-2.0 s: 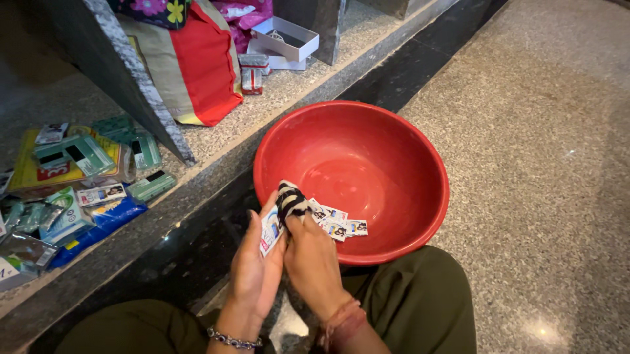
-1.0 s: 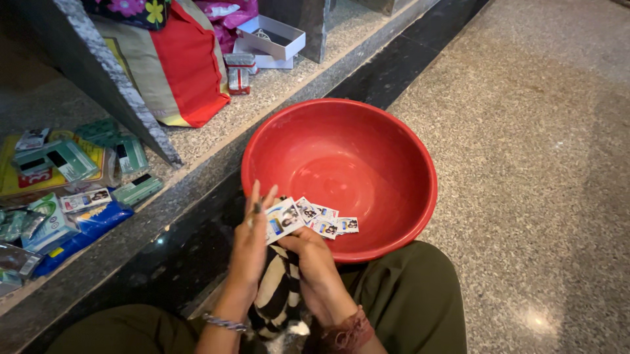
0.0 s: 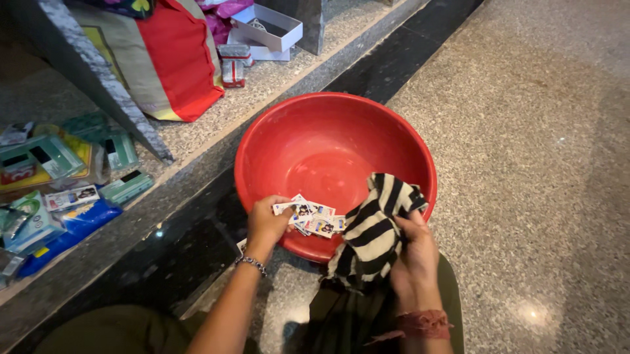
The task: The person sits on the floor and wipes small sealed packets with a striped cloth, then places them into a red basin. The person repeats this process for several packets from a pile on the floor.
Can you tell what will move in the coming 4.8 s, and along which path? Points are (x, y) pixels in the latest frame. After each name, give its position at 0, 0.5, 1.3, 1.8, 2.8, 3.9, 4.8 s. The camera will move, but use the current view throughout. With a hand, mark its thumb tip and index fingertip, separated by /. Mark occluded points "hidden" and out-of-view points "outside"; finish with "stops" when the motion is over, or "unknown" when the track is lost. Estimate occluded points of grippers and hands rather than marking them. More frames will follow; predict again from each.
black and cream striped cloth: (376, 231) (373, 226) (341, 223) (328, 227) (272, 212) (276, 235) (276, 210)
small white shampoo sachet: (242, 246) (242, 246) (257, 230) (226, 226) (245, 206) (229, 236) hidden
left hand: (293, 207)/(293, 203) (253, 201)/(255, 196) (258, 243)/(249, 224) (231, 226)/(232, 224) (240, 206)/(268, 197) (223, 199)/(244, 196) (247, 203)/(260, 180)
right hand: (396, 217)/(392, 190) (393, 214)/(389, 190) (360, 210)/(355, 185) (346, 212)/(340, 190) (260, 252)/(259, 236) (310, 215)/(274, 216) (277, 243)/(265, 224)

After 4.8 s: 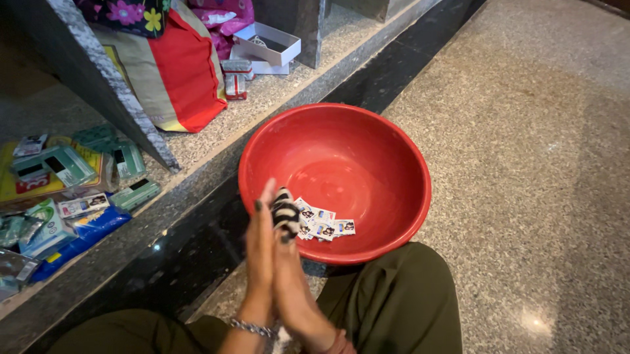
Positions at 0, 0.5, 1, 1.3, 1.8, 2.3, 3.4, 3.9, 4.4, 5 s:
black and cream striped cloth: (285, 214) (277, 212) (279, 247) (276, 216) (313, 241) (407, 213) (386, 211) (340, 209) (299, 206) (297, 210)
small white shampoo sachet: hidden hidden (252, 244) (261, 241) (270, 239) (320, 223) (351, 216) stops
left hand: (259, 207)/(270, 186) (265, 214)/(265, 188) (226, 211)/(257, 183) (243, 216)/(276, 206) (250, 212)/(267, 215) (311, 195)/(312, 211) (287, 198)/(289, 196) (183, 201)/(179, 195) (110, 216)/(86, 198) (97, 213)/(97, 211)
right hand: (287, 244)/(273, 228) (297, 238)/(268, 226) (302, 243)/(279, 234) (264, 258)/(265, 251) (354, 229)/(331, 217) (465, 198)/(441, 181) (433, 196)/(410, 180) (381, 190)/(359, 174) (330, 183)/(316, 173) (329, 188)/(313, 181)

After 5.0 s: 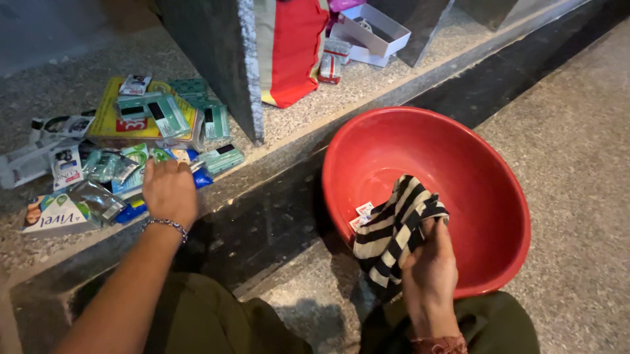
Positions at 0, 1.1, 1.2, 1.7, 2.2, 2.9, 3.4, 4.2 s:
black and cream striped cloth: (396, 231) (475, 278) (484, 279) (510, 280) (528, 268) (525, 271) (539, 265) (511, 262)
small white shampoo sachet: (172, 155) hidden hidden (458, 241) (448, 237) (453, 236) (455, 228) (462, 208)
left hand: (184, 172)/(183, 170) (340, 221)/(349, 219) (348, 222)/(356, 219) (409, 235)/(413, 228) (443, 240)/(439, 226) (451, 247)/(444, 238) (462, 250)/(465, 258) (447, 200)/(456, 199)
right hand: (443, 220)/(422, 205) (542, 280)/(514, 255) (551, 284)/(525, 258) (587, 285)/(560, 256) (598, 277)/(569, 249) (587, 288)/(570, 266) (606, 282)/(574, 251) (579, 273)/(546, 244)

